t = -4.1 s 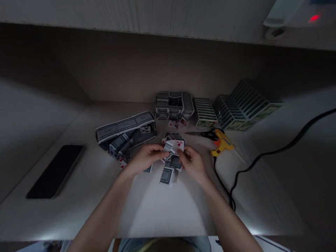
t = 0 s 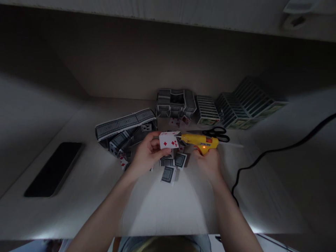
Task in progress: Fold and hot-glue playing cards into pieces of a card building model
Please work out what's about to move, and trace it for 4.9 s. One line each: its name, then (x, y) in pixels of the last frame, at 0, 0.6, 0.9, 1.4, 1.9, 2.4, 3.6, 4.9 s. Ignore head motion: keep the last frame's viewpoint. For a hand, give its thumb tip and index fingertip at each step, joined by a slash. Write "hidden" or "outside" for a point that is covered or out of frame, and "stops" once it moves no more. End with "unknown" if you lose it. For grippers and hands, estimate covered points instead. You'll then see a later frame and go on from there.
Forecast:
yellow hot glue gun: (203, 142) (207, 139) (206, 139) (194, 148) (191, 148) (192, 147) (219, 137) (221, 142)
red diamond card piece: (169, 140) (166, 141) (165, 143) (167, 146) (169, 148) (170, 150) (161, 140) (163, 142)
narrow folded card strip: (167, 162) (167, 162) (167, 162) (167, 162) (167, 162) (167, 162) (167, 162) (175, 159)
left hand: (171, 150)/(163, 136) (167, 147)/(162, 134) (162, 146)/(156, 130) (161, 151)/(160, 131) (163, 152)/(163, 133) (164, 154)/(166, 135) (157, 138)/(156, 135) (158, 140)/(157, 138)
right hand: (195, 149)/(193, 151) (197, 145)/(198, 148) (195, 147)/(195, 146) (189, 152)/(191, 142) (191, 154)/(189, 144) (191, 153)/(190, 143) (215, 140)/(218, 141) (175, 157)/(174, 156)

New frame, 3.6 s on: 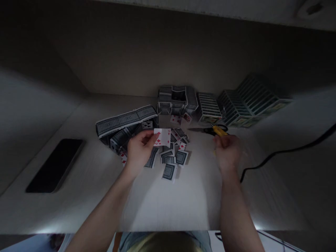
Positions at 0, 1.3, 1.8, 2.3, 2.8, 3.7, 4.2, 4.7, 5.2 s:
red diamond card piece: (162, 137) (164, 139) (169, 149) (173, 152) (173, 154) (172, 156) (173, 156) (168, 148) (160, 143)
narrow folded card strip: (170, 160) (176, 156) (179, 148) (180, 149) (180, 149) (180, 150) (180, 150) (174, 142) (165, 136)
narrow folded card strip: (166, 154) (166, 154) (166, 154) (166, 154) (166, 154) (166, 154) (166, 154) (166, 154) (169, 161)
left hand: (159, 135)/(157, 132) (159, 137)/(158, 135) (165, 146)/(167, 143) (168, 149)/(168, 147) (169, 150)/(170, 148) (172, 141)/(175, 144) (175, 148)/(176, 153) (167, 138)/(168, 139) (158, 135)/(161, 129)
right hand: (217, 138)/(220, 139) (176, 154)/(175, 153) (184, 147)/(185, 143) (182, 145)/(182, 147) (183, 143)/(183, 148) (182, 146)/(182, 149) (183, 148)/(183, 151) (185, 144)/(182, 148) (174, 162)/(176, 160)

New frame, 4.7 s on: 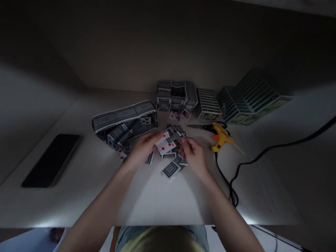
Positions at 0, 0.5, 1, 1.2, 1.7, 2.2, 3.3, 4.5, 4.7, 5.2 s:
red diamond card piece: (166, 144) (158, 139) (163, 136) (166, 135) (169, 134) (169, 135) (165, 138) (169, 154) (169, 154) (169, 159)
narrow folded card strip: (172, 138) (163, 132) (163, 126) (162, 125) (161, 125) (161, 124) (154, 128) hidden hidden (157, 165)
narrow folded card strip: (169, 155) (167, 158) (167, 149) (169, 146) (171, 144) (170, 145) (169, 151) hidden hidden (177, 149)
left hand: (165, 134)/(166, 135) (156, 131)/(159, 125) (158, 131)/(160, 127) (160, 132)/(159, 128) (162, 134)/(161, 130) (162, 134)/(160, 130) (166, 137)/(162, 140) (173, 149)/(173, 146) (173, 149)/(174, 147) (173, 154)/(172, 157)
right hand: (183, 140)/(180, 145) (172, 159)/(174, 157) (172, 149)/(174, 152) (174, 148)/(177, 150) (176, 150)/(178, 150) (174, 150)/(174, 150) (171, 150)/(172, 153) (178, 144)/(181, 147) (177, 144)/(181, 148) (176, 150)/(178, 152)

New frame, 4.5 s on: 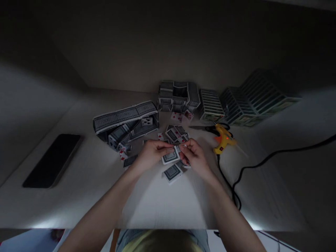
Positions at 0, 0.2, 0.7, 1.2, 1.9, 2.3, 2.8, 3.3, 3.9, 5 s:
red diamond card piece: (171, 155) (171, 156) (170, 161) (168, 148) (171, 139) (170, 138) (176, 141) (183, 141) (179, 143) (169, 140)
narrow folded card strip: hidden hidden (158, 166) (160, 161) (175, 152) (174, 152) (174, 156) hidden hidden (182, 141)
narrow folded card strip: hidden hidden (180, 152) (169, 133) (163, 128) (162, 128) (172, 128) (193, 131) (186, 134) (157, 132)
left hand: (175, 150)/(175, 148) (175, 151)/(176, 149) (175, 156)/(174, 158) (170, 140)/(168, 142) (171, 142)/(171, 142) (171, 141)/(167, 141) (175, 142)/(174, 145) (176, 144)/(175, 147) (172, 143)/(170, 149) (166, 136)/(165, 133)
right hand: (180, 146)/(183, 149) (179, 146)/(183, 149) (178, 152)/(180, 154) (186, 142)/(180, 147) (174, 149)/(176, 152) (171, 150)/(175, 155) (180, 145)/(181, 149) (180, 146)/(179, 146) (174, 150)/(174, 153) (184, 143)/(186, 145)

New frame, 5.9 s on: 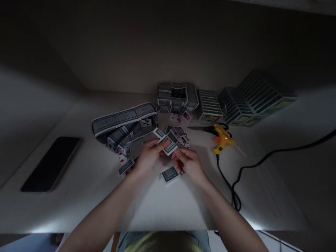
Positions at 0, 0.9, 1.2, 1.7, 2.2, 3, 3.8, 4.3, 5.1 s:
red diamond card piece: (168, 145) (170, 147) (169, 147) (166, 152) (166, 147) (168, 156) (166, 160) (168, 155) (166, 161)
narrow folded card strip: (177, 151) (180, 153) (180, 154) (178, 154) (176, 155) (175, 168) (179, 170) (181, 163) (178, 172)
narrow folded card strip: (159, 134) (158, 135) (158, 134) (163, 136) (156, 132) (166, 138) (161, 143) stops
left hand: (171, 141)/(170, 145) (171, 142)/(170, 147) (171, 143)/(169, 146) (172, 144)/(171, 145) (167, 139)/(167, 140) (171, 145)/(168, 150) (172, 151)/(167, 154) (172, 145)/(167, 153) (170, 148)/(163, 157)
right hand: (175, 150)/(174, 158) (177, 149)/(175, 157) (184, 143)/(179, 154) (173, 153)/(176, 159) (185, 141)/(177, 149) (171, 156)/(175, 162) (172, 158)/(175, 163) (174, 153)/(178, 160) (171, 158)/(177, 167)

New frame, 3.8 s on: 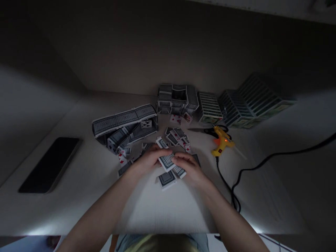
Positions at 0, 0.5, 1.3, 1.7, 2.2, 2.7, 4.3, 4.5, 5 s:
red diamond card piece: (167, 162) (169, 157) (167, 163) (170, 157) (171, 157) (184, 136) (178, 148) stops
narrow folded card strip: (179, 172) (181, 165) (178, 174) (182, 164) (182, 164) (190, 147) hidden hidden hidden
narrow folded card strip: (162, 144) (162, 141) (161, 143) (159, 141) (160, 142) (179, 123) (169, 140) hidden hidden
red face card piece: (187, 118) (187, 118) (187, 118) (187, 118) (187, 118) (187, 118) (187, 118) (187, 118) (181, 124)
left hand: (172, 153)/(168, 156) (173, 147)/(168, 155) (171, 149)/(164, 159) (169, 144)/(166, 155) (170, 144)/(166, 156) (162, 135)/(161, 149) (155, 135)/(158, 132) (173, 132)/(176, 129) (185, 118)/(190, 118)
right hand: (173, 160)/(175, 165) (175, 155)/(178, 162) (172, 160)/(177, 169) (177, 154)/(181, 161) (177, 153)/(181, 160) (193, 139)/(192, 148) (217, 143)/(226, 143) (216, 140)/(225, 140) (220, 136)/(215, 137)

